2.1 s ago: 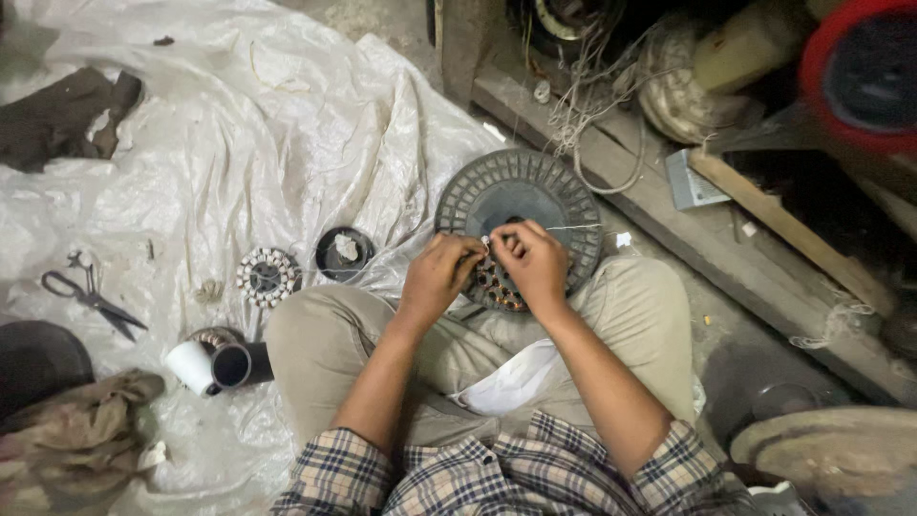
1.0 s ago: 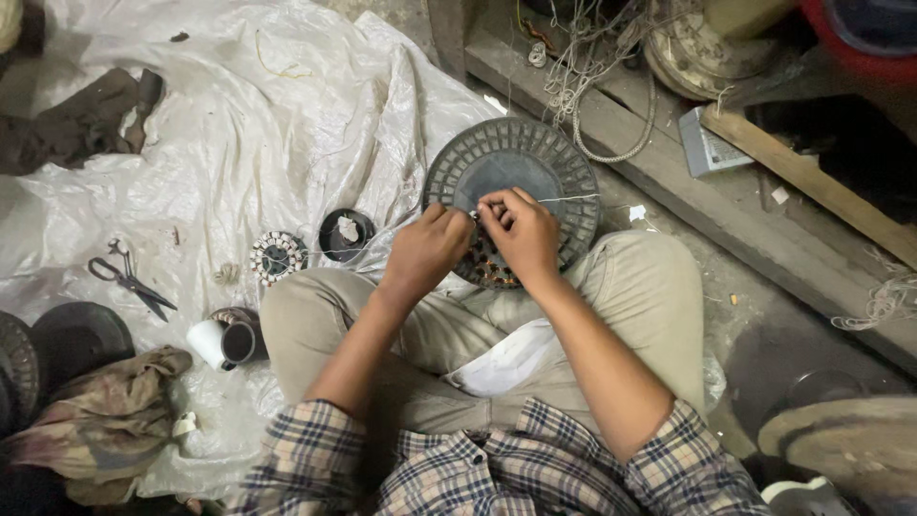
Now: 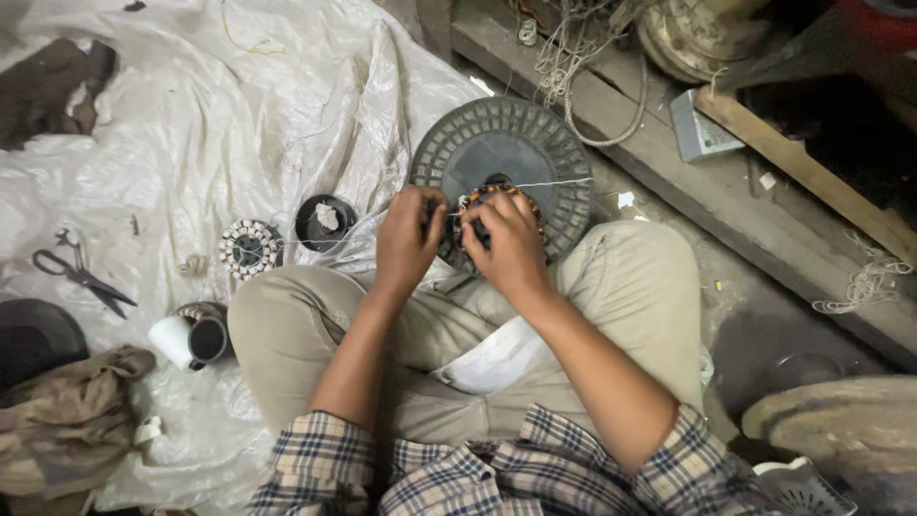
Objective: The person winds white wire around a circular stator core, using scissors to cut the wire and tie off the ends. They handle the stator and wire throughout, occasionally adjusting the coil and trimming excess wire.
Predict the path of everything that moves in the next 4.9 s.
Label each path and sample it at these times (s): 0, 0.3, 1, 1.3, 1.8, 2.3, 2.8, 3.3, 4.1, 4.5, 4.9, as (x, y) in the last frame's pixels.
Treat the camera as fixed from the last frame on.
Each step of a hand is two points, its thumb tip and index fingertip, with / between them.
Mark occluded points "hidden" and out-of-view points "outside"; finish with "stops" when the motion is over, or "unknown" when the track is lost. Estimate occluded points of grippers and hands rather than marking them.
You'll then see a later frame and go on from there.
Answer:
black stator core with copper coils: (496, 226) (496, 226) (501, 222) (507, 208) (499, 190) (505, 189) (507, 189) (509, 189) (514, 195) stops
long white string: (453, 214) (458, 208) (452, 218) (451, 214) (447, 194) (447, 192) (447, 192) (450, 195) stops
left hand: (443, 211)/(436, 203) (446, 213)/(462, 191) (440, 211)/(454, 183) (441, 201)/(451, 175) (437, 190)/(443, 174) (435, 191)/(439, 170) (433, 193)/(441, 170) (435, 191)/(442, 169) (435, 196)/(441, 177) stops
right hand: (465, 228)/(468, 220) (464, 224)/(469, 215) (477, 270)/(512, 166) (489, 254)/(505, 147) (467, 200)/(468, 191) (467, 198)/(466, 188) (466, 196)/(464, 183) (469, 200)/(468, 191) (465, 201)/(472, 191) (459, 203)/(464, 188) (466, 191)/(469, 186)

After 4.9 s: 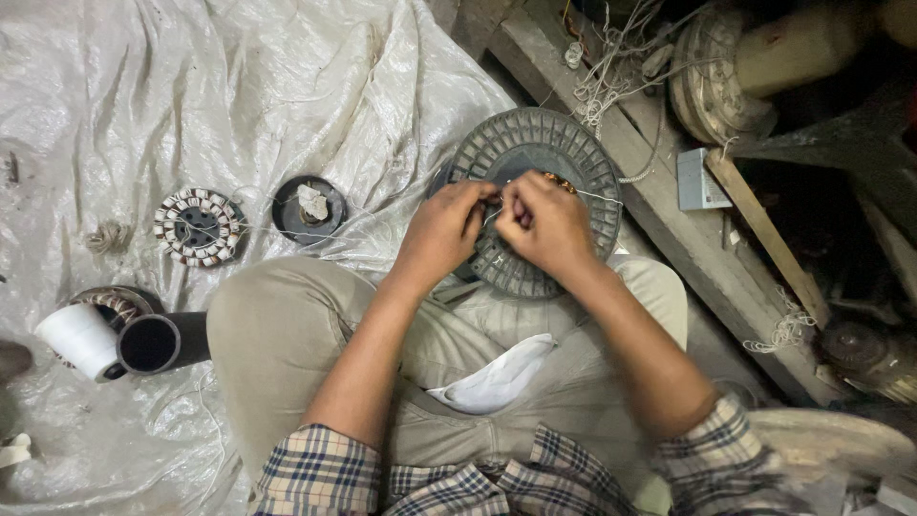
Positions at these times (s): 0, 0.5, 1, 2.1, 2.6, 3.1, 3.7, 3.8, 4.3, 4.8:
long white string: (491, 215) (500, 205) (504, 204) (522, 215) (517, 213) (502, 198) (507, 186) (507, 186) (490, 182) (488, 192)
left hand: (481, 210)/(492, 190) (498, 216)/(496, 181) (491, 198)/(484, 177) (497, 208)/(480, 208) (499, 199)/(478, 206) (484, 175)/(496, 186) (456, 159)/(473, 194) (449, 155)/(466, 191) (431, 142)/(448, 179) (433, 144)/(450, 179)
right hand: (508, 208)/(513, 204) (504, 199)/(517, 195) (518, 206)/(534, 189) (915, 328)/(907, 311) (576, 294)/(592, 262) (532, 220)/(543, 219) (551, 180)/(541, 197) (546, 180)/(535, 198) (547, 166)/(537, 191) (542, 165)/(537, 186)

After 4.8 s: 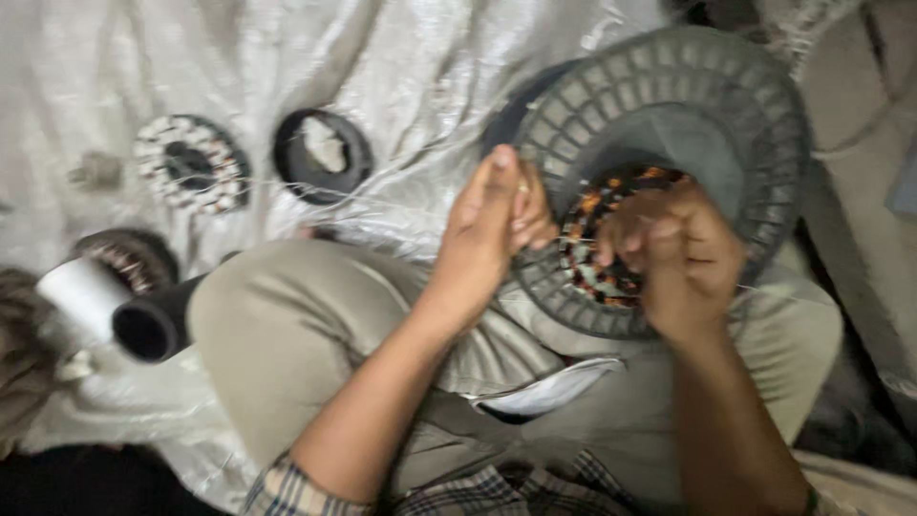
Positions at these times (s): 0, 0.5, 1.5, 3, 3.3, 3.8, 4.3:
metal scissors: (2, 212) (2, 212) hidden (568, 398) (576, 356) (597, 349) (578, 327)
long white string: (569, 239) (589, 251) (562, 220) (631, 365) (632, 343) (581, 248) (570, 251)
left hand: (498, 152)/(516, 202) (511, 151)/(540, 191) (141, 151)/(109, 153) (571, 466)/(565, 421) (580, 429)/(598, 393) (567, 265)/(566, 240) (575, 264)/(570, 231)
right hand: (669, 224)/(648, 239) (688, 214)/(665, 242) (714, 171)/(694, 199) (598, 468)/(575, 426) (558, 396)/(589, 358) (630, 427)/(580, 419) (602, 384)/(560, 389)

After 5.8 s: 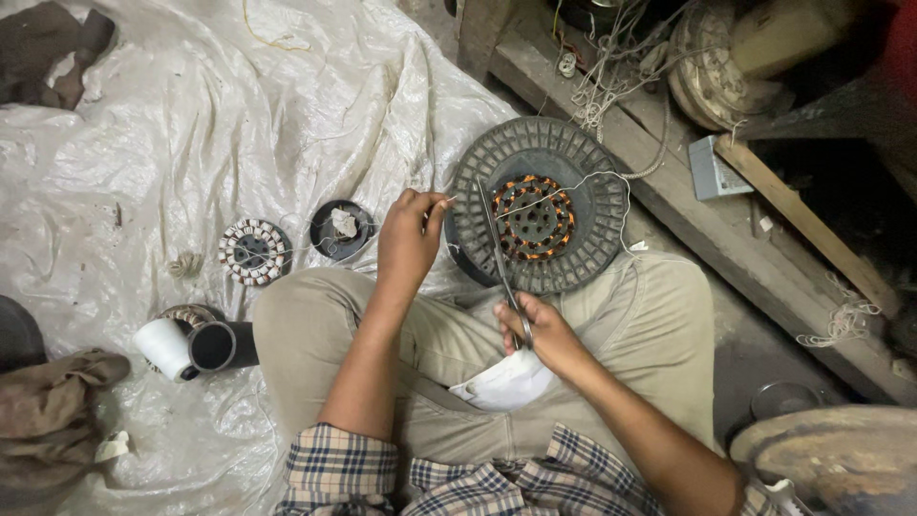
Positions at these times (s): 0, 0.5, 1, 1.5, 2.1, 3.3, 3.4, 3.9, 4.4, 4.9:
metal scissors: (502, 269) (471, 222) (471, 224) (479, 218) (485, 234) stops
long white string: (446, 201) (455, 203) (457, 203) (462, 199) (476, 237) (474, 248) (476, 244) (508, 260) (493, 253) (508, 271)
left hand: (445, 204)/(446, 201) (456, 205)/(454, 201) (456, 204)/(457, 199) (460, 202)/(462, 198) (477, 247)/(473, 236) (470, 253)/(462, 222) (465, 245)/(460, 227) (486, 275)/(488, 281) (485, 256)/(483, 260) (486, 255)/(484, 259)
right hand: (496, 310)/(499, 321) (473, 280)/(489, 247) (471, 275)/(490, 258) (459, 266)/(473, 255) (492, 250)/(482, 230) (492, 265)/(483, 248) (497, 266)/(487, 252) (525, 240)/(515, 236) (501, 274)/(500, 251) (578, 247)/(498, 277)

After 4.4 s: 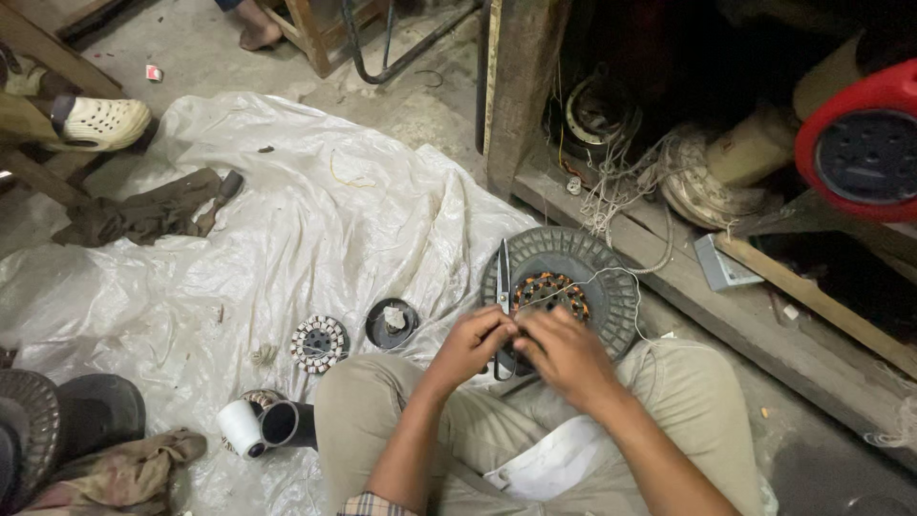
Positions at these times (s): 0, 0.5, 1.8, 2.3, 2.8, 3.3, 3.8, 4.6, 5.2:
metal scissors: (504, 302) (504, 302) (504, 302) (504, 302) (504, 302) (496, 305) (149, 341) hidden hidden
long white string: (516, 327) (528, 340) (538, 293) (536, 361) (574, 385) (543, 400) (526, 399) (520, 353) (531, 360)
left hand: (510, 331)/(509, 335) (511, 329)/(510, 333) (506, 329)/(503, 335) (507, 328)/(507, 334) (467, 327)/(454, 333) (465, 319)/(466, 340) (140, 386)/(174, 369) (448, 328)/(446, 299) (480, 316)/(482, 328)
right hand: (520, 341)/(522, 325) (581, 315)/(519, 344) (583, 319)/(523, 319) (581, 325)/(520, 342) (583, 401)/(617, 405) (537, 410)/(559, 414) (523, 403)/(547, 408) (534, 326)/(537, 377) (558, 319)/(521, 377)

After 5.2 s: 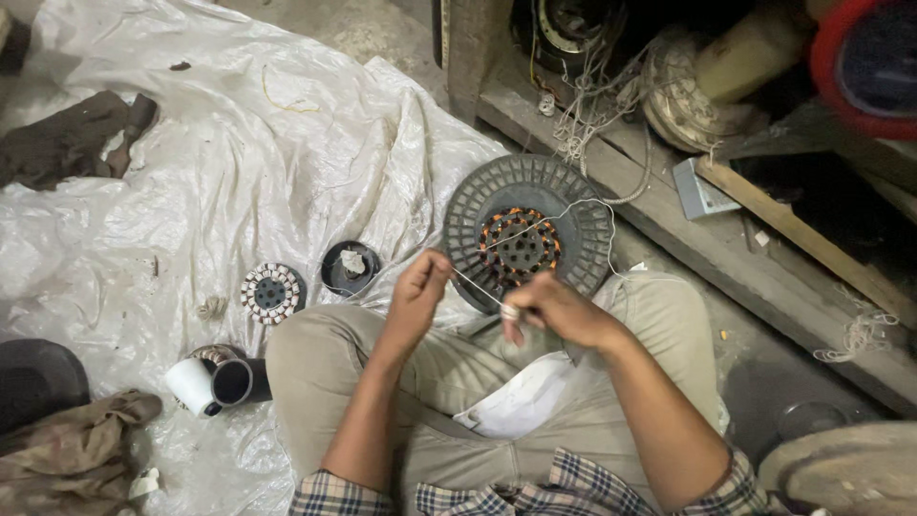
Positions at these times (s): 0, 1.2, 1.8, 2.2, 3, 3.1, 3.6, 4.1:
long white string: (507, 310) (547, 300) (540, 270) (533, 280) (543, 238) (517, 263) (526, 288) (513, 260)
left hand: (450, 262)/(453, 275) (443, 263)/(456, 281) (493, 295)/(495, 299) (502, 295)/(502, 296) (502, 293)/(499, 300) (497, 290)/(499, 296) (495, 284)/(495, 290) (499, 291)/(499, 298)
right hand: (538, 268)/(497, 330) (546, 292)/(549, 321) (597, 256)/(513, 289) (582, 244)/(516, 298) (608, 262)/(520, 265) (554, 277)/(517, 274) (580, 249)/(503, 300) (562, 271)/(508, 274)

